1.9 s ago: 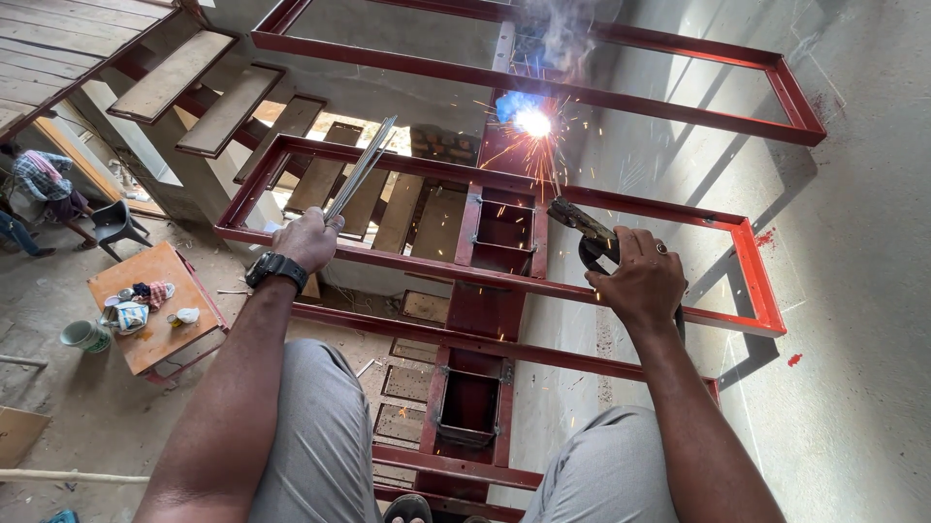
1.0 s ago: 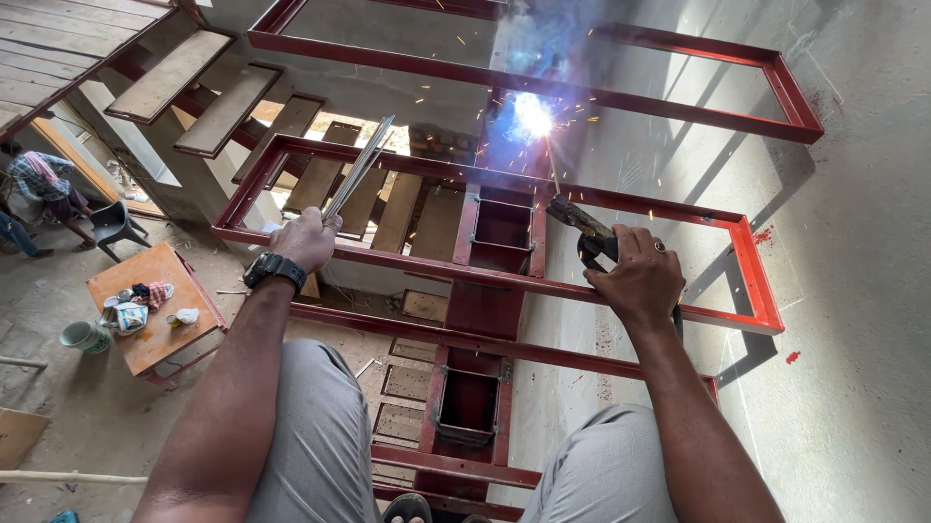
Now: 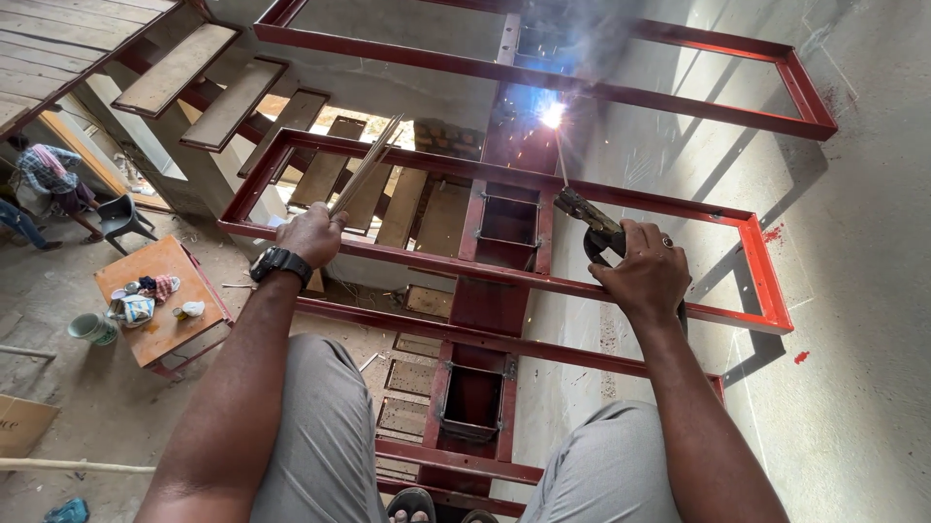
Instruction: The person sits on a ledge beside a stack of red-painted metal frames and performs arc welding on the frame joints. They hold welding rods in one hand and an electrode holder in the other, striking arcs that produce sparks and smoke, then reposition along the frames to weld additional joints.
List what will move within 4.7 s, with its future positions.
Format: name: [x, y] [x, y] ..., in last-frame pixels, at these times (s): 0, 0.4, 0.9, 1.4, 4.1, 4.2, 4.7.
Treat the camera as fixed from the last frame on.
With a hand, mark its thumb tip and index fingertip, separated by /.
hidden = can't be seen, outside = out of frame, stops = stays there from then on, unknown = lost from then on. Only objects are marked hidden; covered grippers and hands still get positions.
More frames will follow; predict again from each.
black electrode holder with electrode: [602, 230] [610, 228] [645, 233] [661, 230] [434, 135] [411, 170] [362, 219]
bundle of welding rods: [365, 166] [368, 178] [355, 176] [356, 180] [268, 234] stops
left hand: [345, 215]/[328, 222] [349, 220]/[331, 227] [344, 220]/[324, 219] [342, 237]/[322, 209] [462, 166]/[437, 172] [432, 176]/[423, 188] [382, 206]/[389, 215]
right hand: [597, 268]/[624, 226] [597, 268]/[635, 220] [608, 269]/[686, 216] [621, 272]/[689, 228] [446, 176]/[460, 161] [433, 195]/[442, 175] [558, 254]/[568, 209]

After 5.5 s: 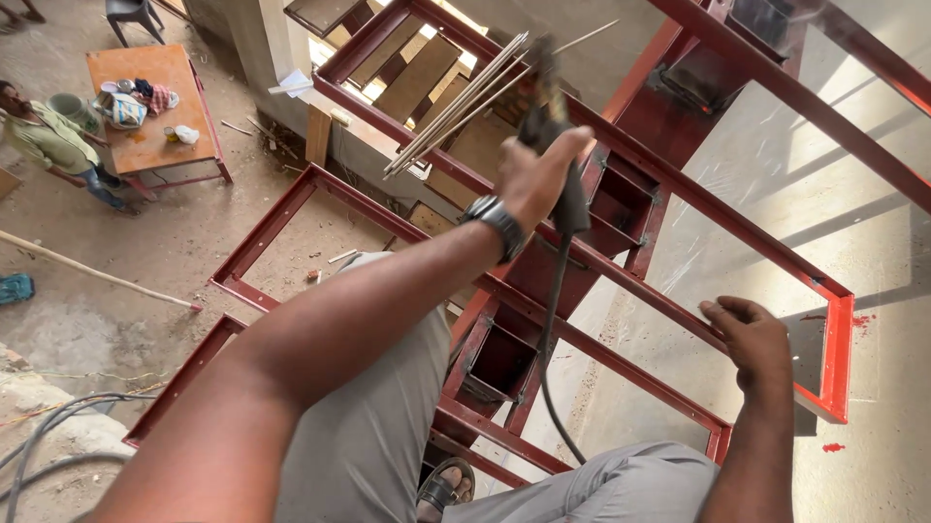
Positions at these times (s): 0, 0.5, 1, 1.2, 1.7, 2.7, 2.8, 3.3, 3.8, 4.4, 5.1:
black electrode holder with electrode: [550, 138] [631, 100] [637, 107] [632, 111] [629, 115] stops
left hand: [582, 134]/[564, 157] [658, 101]/[599, 107] [662, 115]/[601, 108] [658, 117]/[601, 110] [652, 119]/[603, 112] [647, 127]/[605, 115] [649, 129]/[599, 109] [649, 129]/[605, 113] stops
right hand: [702, 307]/[720, 303] [709, 305]/[715, 309] [706, 308]/[711, 315] [707, 310]/[711, 318] [710, 310]/[716, 319] stops

